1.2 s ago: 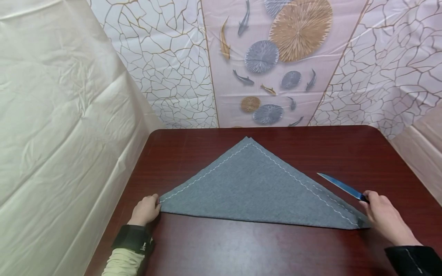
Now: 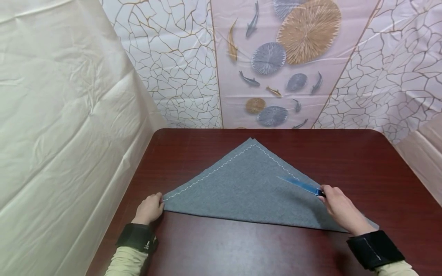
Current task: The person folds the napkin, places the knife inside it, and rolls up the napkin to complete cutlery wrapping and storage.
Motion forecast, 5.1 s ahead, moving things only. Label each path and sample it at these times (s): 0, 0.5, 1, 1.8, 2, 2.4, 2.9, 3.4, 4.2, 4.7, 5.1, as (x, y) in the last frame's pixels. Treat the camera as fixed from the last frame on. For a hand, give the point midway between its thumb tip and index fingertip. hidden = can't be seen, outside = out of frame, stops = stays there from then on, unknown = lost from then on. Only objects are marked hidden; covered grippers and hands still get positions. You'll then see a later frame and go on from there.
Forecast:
shiny blue knife: (318, 192) (302, 191) (285, 189) (258, 193) (253, 193) (242, 197) (234, 204) (233, 209) (238, 212) (245, 213) (245, 213)
left hand: (168, 203) (168, 203) (167, 202) (167, 202) (167, 202) (167, 202) (167, 202) (167, 202) (167, 202) (167, 202) (158, 201)
right hand: (322, 195) (308, 193) (296, 191) (278, 193) (274, 194) (265, 197) (256, 204) (256, 207) stops

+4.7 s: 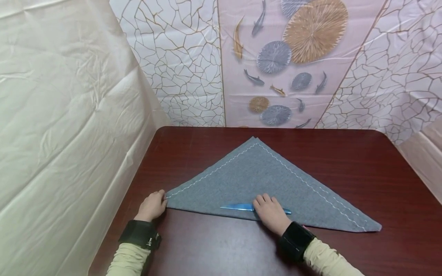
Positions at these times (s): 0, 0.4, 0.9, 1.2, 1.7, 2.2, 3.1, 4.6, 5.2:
left hand: (170, 200) (161, 199) (164, 198) (179, 188) (208, 190) (211, 194) (211, 209) (222, 211) (222, 211)
right hand: (261, 206) (260, 207) (257, 207) (246, 202) (213, 195) (217, 194) (257, 189) (293, 194) (299, 201)

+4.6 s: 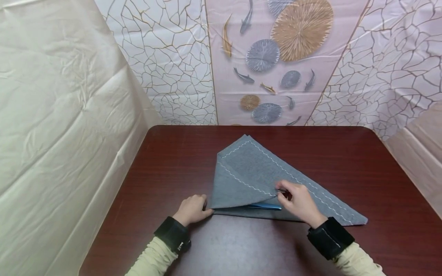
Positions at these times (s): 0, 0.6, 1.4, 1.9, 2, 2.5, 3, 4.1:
left hand: (213, 208) (214, 209) (214, 209) (214, 209) (214, 209) (218, 208) (234, 172) unknown
right hand: (281, 191) (287, 198) (289, 208) (287, 212) (287, 212) (287, 213) (287, 213) (331, 213)

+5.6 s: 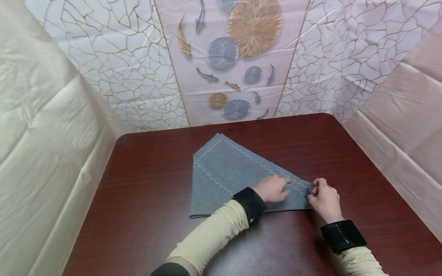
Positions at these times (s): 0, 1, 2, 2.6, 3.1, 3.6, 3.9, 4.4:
left hand: (292, 185) (310, 186) (293, 175) (271, 172) (260, 171) (248, 172) (240, 173) (225, 176)
right hand: (316, 189) (313, 187) (306, 205) (297, 207) (292, 207) (287, 207) (285, 207) (280, 207)

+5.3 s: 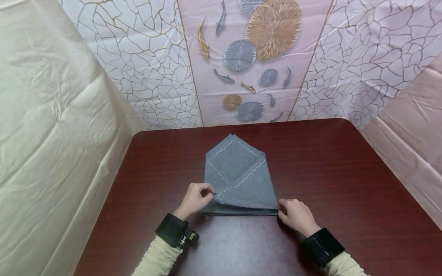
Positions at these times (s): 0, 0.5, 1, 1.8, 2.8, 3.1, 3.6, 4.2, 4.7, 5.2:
left hand: (218, 193) (211, 203) (211, 207) (218, 212) (218, 203) (218, 202) (217, 200) (216, 193) stops
right hand: (283, 210) (281, 212) (279, 212) (270, 212) (268, 207) (268, 204) (268, 201) (268, 192) stops

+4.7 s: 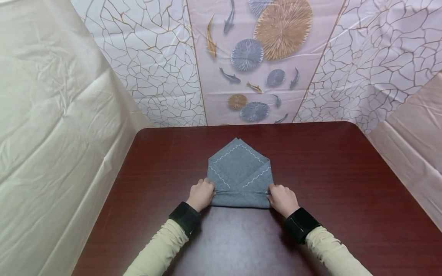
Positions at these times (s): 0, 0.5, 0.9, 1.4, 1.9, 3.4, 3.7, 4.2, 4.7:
left hand: (218, 191) (219, 191) (216, 200) (216, 198) (215, 202) (213, 187) (213, 188) (215, 195) (212, 196)
right hand: (273, 193) (273, 194) (272, 201) (274, 203) (273, 203) (276, 188) (275, 188) (273, 191) (276, 198)

